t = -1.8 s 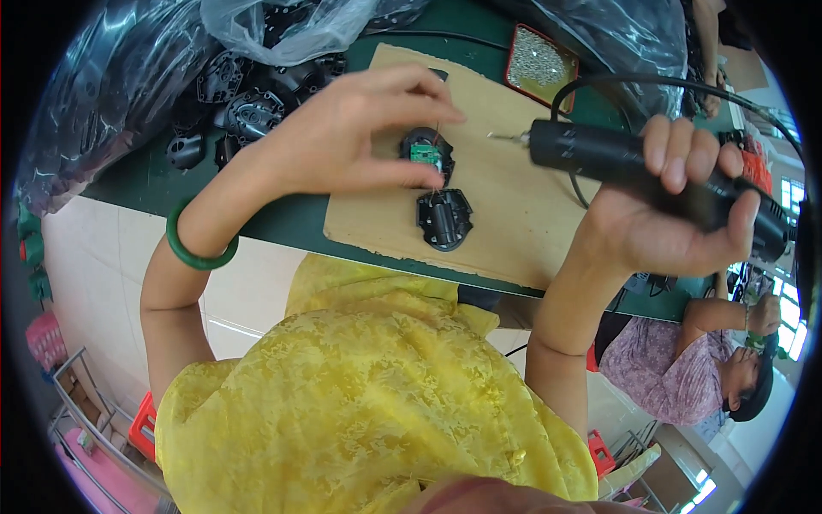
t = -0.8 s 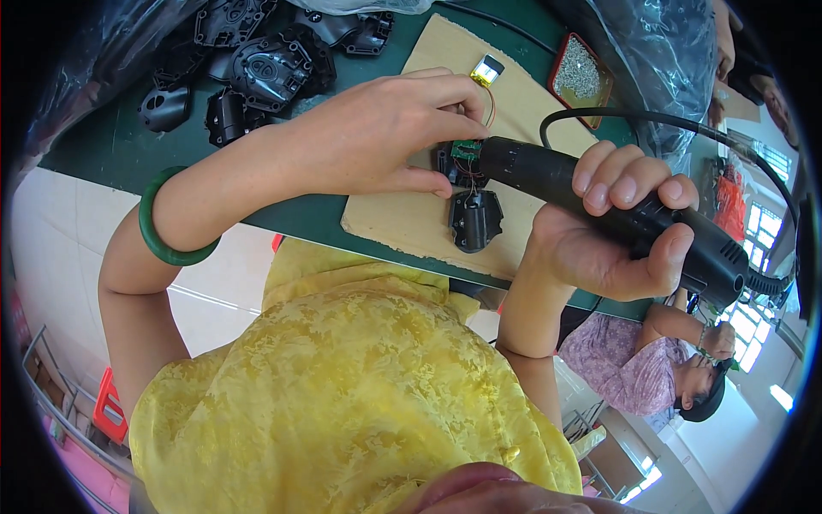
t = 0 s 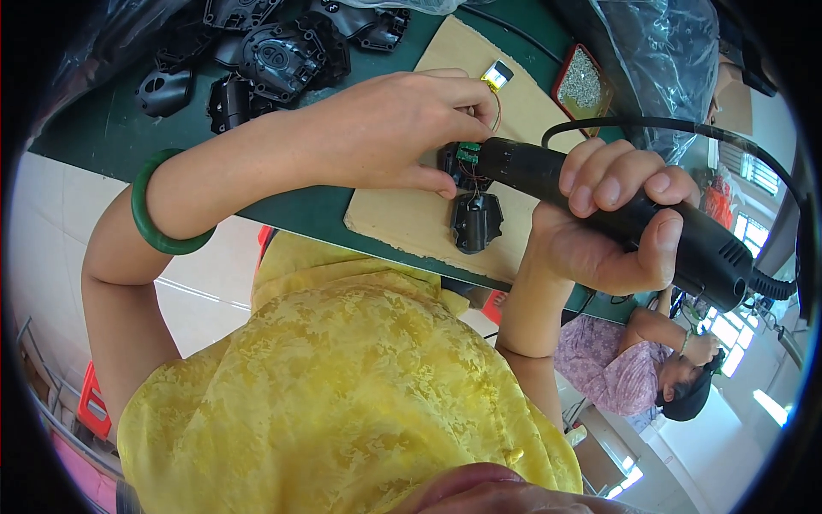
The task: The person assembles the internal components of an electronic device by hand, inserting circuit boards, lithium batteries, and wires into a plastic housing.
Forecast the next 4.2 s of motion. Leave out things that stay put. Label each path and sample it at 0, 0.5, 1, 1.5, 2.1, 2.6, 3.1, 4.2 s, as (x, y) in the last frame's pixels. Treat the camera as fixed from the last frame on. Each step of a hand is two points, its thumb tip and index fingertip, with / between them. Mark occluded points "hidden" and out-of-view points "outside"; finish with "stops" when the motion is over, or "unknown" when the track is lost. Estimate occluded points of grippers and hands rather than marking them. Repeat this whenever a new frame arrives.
black electric screwdriver: (616, 212) (613, 207) (606, 158) (657, 179) (670, 222) stops
wired pair of black housing halves with circuit board: (471, 191) (468, 192) (471, 183) (484, 175) (607, 331) hidden hidden hidden
left hand: (437, 179)/(485, 137) (435, 178)/(482, 136) (440, 180)/(487, 97) (455, 166)/(508, 103) (513, 284)/(582, 232) (464, 191)/(491, 159) (482, 188)/(500, 172) (460, 104)/(492, 93)
right hand: (683, 243)/(668, 182) (678, 233)/(660, 178) (639, 142)/(637, 132) (689, 182)/(697, 157) (632, 317)/(637, 290) (671, 205)/(671, 207) (713, 184)/(711, 175) (461, 229)/(488, 193)

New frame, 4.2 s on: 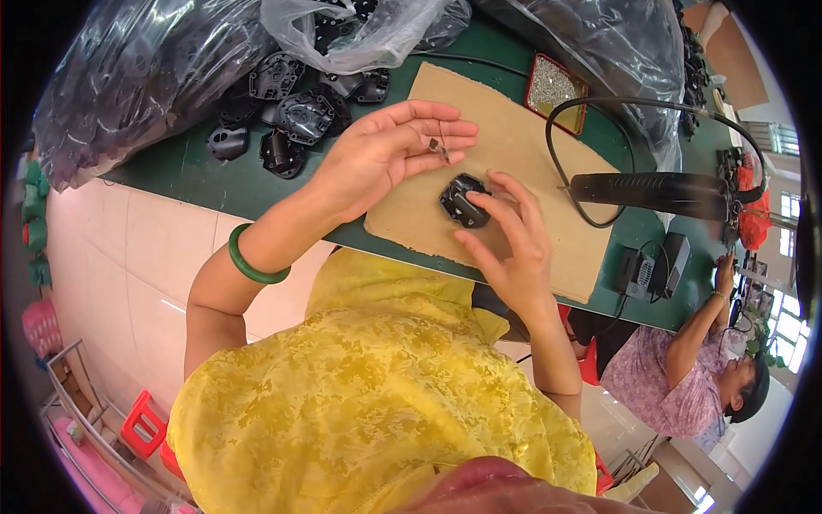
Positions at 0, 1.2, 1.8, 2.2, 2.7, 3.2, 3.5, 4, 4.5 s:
black housing half with wired circuit board and battery: (465, 200) (470, 200) (464, 197) (471, 185) (472, 201) (460, 194) (481, 202) (476, 221) (481, 212)
left hand: (429, 127)/(457, 115) (462, 187)/(466, 180) (470, 200)/(466, 171) (466, 193)/(464, 161) (456, 183)/(465, 181) (456, 194)/(460, 184) (457, 226)/(452, 196) (333, 76)/(332, 46) (331, 70)/(337, 46)
right hand: (463, 234)/(476, 197) (494, 183)/(485, 163) (492, 187)/(485, 168) (500, 197)/(505, 180) (505, 183)/(493, 161) (481, 191)/(483, 177) (506, 197)/(506, 186) (498, 214)/(497, 200) (507, 204)/(506, 190)

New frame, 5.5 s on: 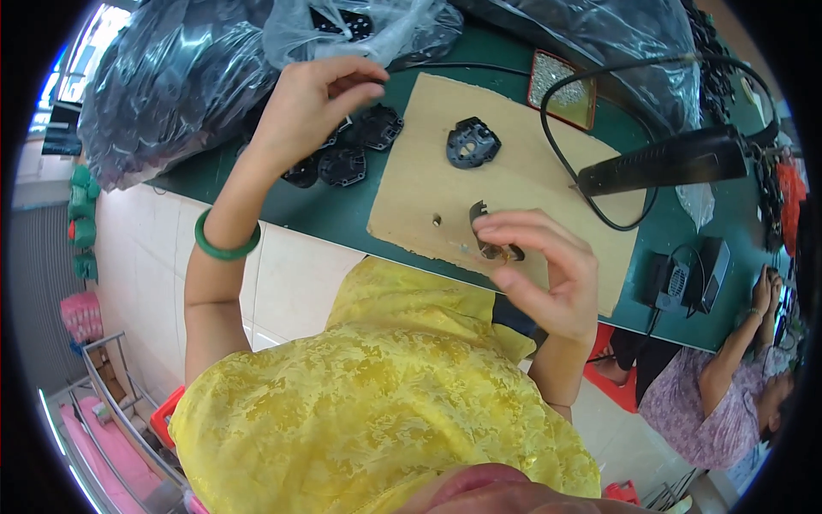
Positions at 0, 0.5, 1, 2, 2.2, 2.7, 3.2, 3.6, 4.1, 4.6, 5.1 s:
black housing half with wired circuit board and battery: (492, 234) (451, 280) stops
black plastic housing cover: (473, 143) (473, 143) (476, 144) (500, 157) (501, 159) (511, 166) (514, 165) (517, 159) (518, 160) (512, 175) (519, 172)
small black button piece: hidden (498, 155) (522, 160) (496, 156) hidden hidden hidden hidden hidden hidden hidden
left hand: (373, 96)/(378, 83) (474, 143)/(490, 111) (475, 134)/(471, 106) (485, 153)/(518, 133) (481, 161)/(514, 136) (482, 173)/(517, 145) (488, 165)/(519, 140) (492, 161)/(521, 133) (497, 149)/(518, 131) (511, 153)/(524, 146) (494, 185)/(536, 153)
right hand: (499, 262)/(495, 229) (505, 168)/(511, 155) (528, 172)/(529, 155) (512, 180)/(500, 158) (516, 179)/(509, 157) (509, 170)/(543, 138) (513, 166)/(538, 133) (522, 177)/(524, 156) (540, 180)/(537, 159) (525, 172)/(524, 150) (520, 170)/(552, 135)

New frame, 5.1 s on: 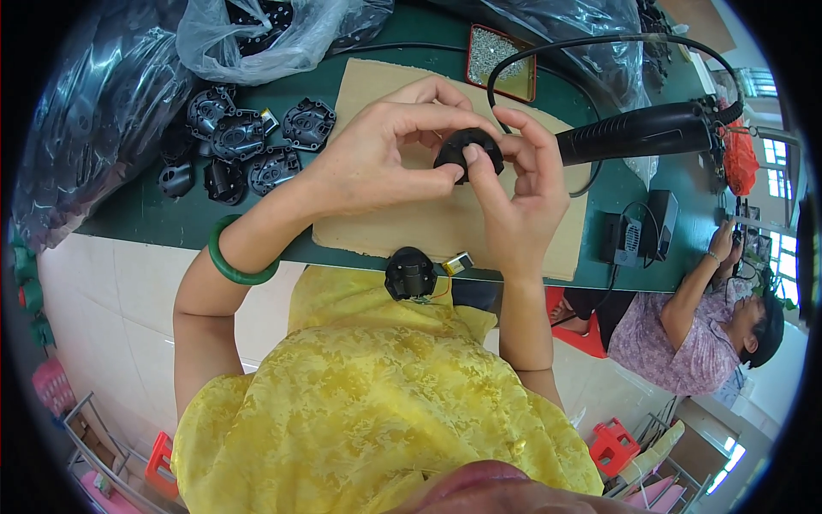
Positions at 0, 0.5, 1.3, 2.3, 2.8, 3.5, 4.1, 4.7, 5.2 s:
black housing half with wired circuit board and battery: (411, 274) (411, 274) (411, 274) (411, 274) (411, 274) (414, 272) (455, 226) (456, 221) (462, 197)
black plastic housing cover: (469, 154) (469, 150) (313, 79) (398, 109) (458, 137) (434, 134) (422, 113) (444, 130) (442, 141)
left hand: (443, 171)/(486, 133) (445, 158)/(478, 123) (303, 68)/(313, 43) (318, 106)/(317, 102) (464, 154)/(458, 114) (433, 117)/(440, 111) (427, 106)/(431, 93) (449, 121)/(455, 118) (452, 130)/(451, 134)
right hand: (469, 152)/(500, 113) (463, 153)/(489, 113) (467, 177)/(476, 148) (465, 176)/(457, 167) (485, 146)/(486, 117) (476, 237)/(488, 217) (504, 160)/(517, 126) (486, 180)/(494, 168) (497, 154)/(494, 137)

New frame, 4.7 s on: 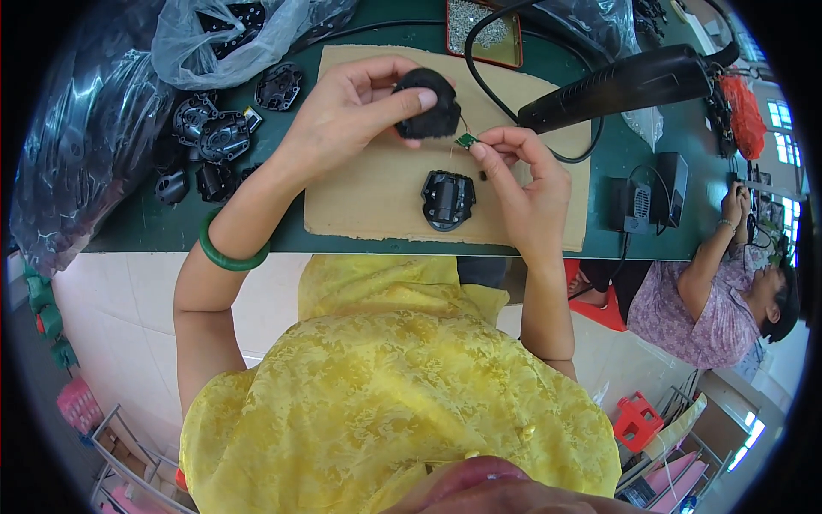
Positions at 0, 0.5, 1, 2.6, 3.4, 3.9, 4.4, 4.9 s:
black housing half with wired circuit board and battery: (448, 197) (449, 170) (659, 209) hidden hidden hidden hidden hidden
black plastic housing cover: (425, 104) (424, 115) (418, 126) (439, 216) (410, 130) (405, 105) (413, 117) (414, 115)
black housing half with wired circuit board and battery: hidden hidden hidden (692, 155) (438, 160) (432, 176) (476, 152) (470, 182)
left hand: (428, 93)/(436, 90) (432, 103)/(434, 107) (422, 109)/(429, 111) (440, 213)/(455, 199) (406, 109)/(439, 114) (404, 83)/(425, 86) (411, 103)/(428, 99) (411, 100)/(434, 97)
right hand: (478, 151)/(485, 139) (484, 122)/(480, 105) (719, 180)/(719, 163) (680, 191)/(705, 158) (457, 157)/(453, 129) (450, 162)/(447, 136) (489, 139)/(499, 127) (469, 145)/(474, 121)

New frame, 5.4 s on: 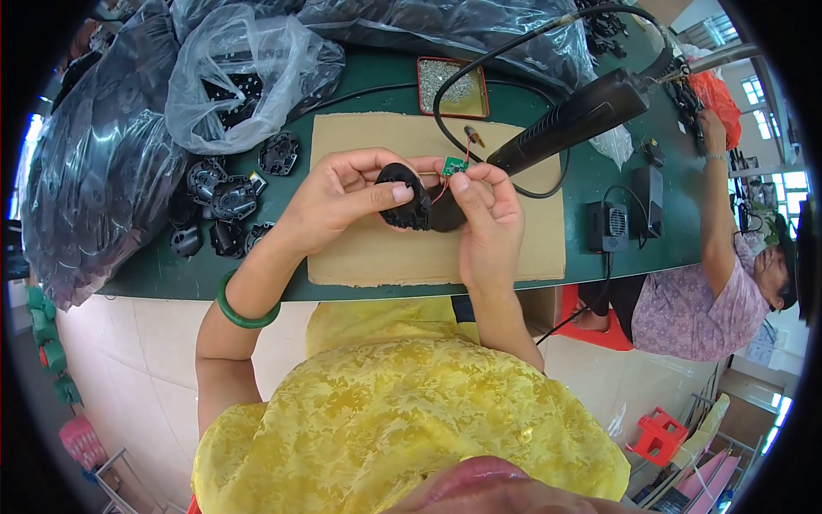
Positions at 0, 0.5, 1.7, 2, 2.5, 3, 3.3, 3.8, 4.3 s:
black plastic housing cover: (403, 197) (403, 192) (403, 171) (411, 172) (419, 178) (421, 180) (426, 176) (429, 173) (425, 170)
black housing half with wired circuit board and battery: (447, 206) (438, 207) (422, 255) (385, 229) (406, 233) (421, 231) stops
left hand: (407, 186)/(417, 181) (405, 185)/(415, 179) (400, 176)/(407, 158) (402, 188)/(412, 160) (403, 197)/(422, 168) (407, 201)/(425, 168) (409, 197)/(427, 165) (413, 199)/(432, 164) (406, 186)/(425, 165)
right hand: (457, 182)/(467, 170) (441, 181)/(457, 149) (442, 233)/(438, 212) (431, 207)/(431, 191) (436, 189)/(436, 176) (435, 183)/(435, 170) (436, 180)/(438, 168) (437, 174)/(442, 160) (431, 182)/(436, 164)

